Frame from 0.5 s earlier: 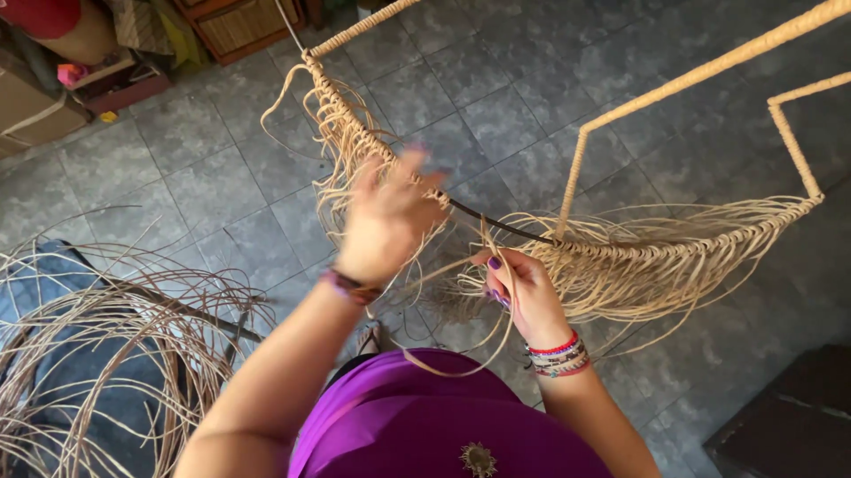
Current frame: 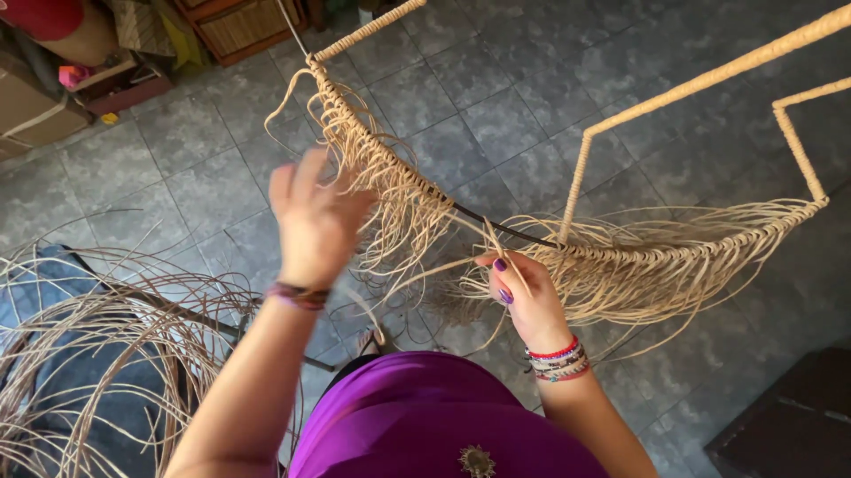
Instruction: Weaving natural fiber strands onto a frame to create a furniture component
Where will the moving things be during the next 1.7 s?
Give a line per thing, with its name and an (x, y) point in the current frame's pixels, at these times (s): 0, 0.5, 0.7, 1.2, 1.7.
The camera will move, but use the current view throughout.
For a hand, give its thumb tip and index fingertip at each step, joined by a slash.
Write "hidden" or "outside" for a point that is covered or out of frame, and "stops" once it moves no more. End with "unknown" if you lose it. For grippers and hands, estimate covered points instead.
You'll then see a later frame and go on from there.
loose tan fiber strand: (496, 254) (486, 249) (482, 250) (481, 230) (482, 244)
left hand: (381, 216)/(391, 203) (383, 222)/(377, 187) (468, 261)/(492, 235) (477, 138)/(466, 174) (465, 131)/(462, 162)
right hand: (494, 263)/(476, 261) (486, 256)/(468, 253) (485, 257)/(468, 256) (488, 263)/(483, 258) (488, 287)/(473, 288)

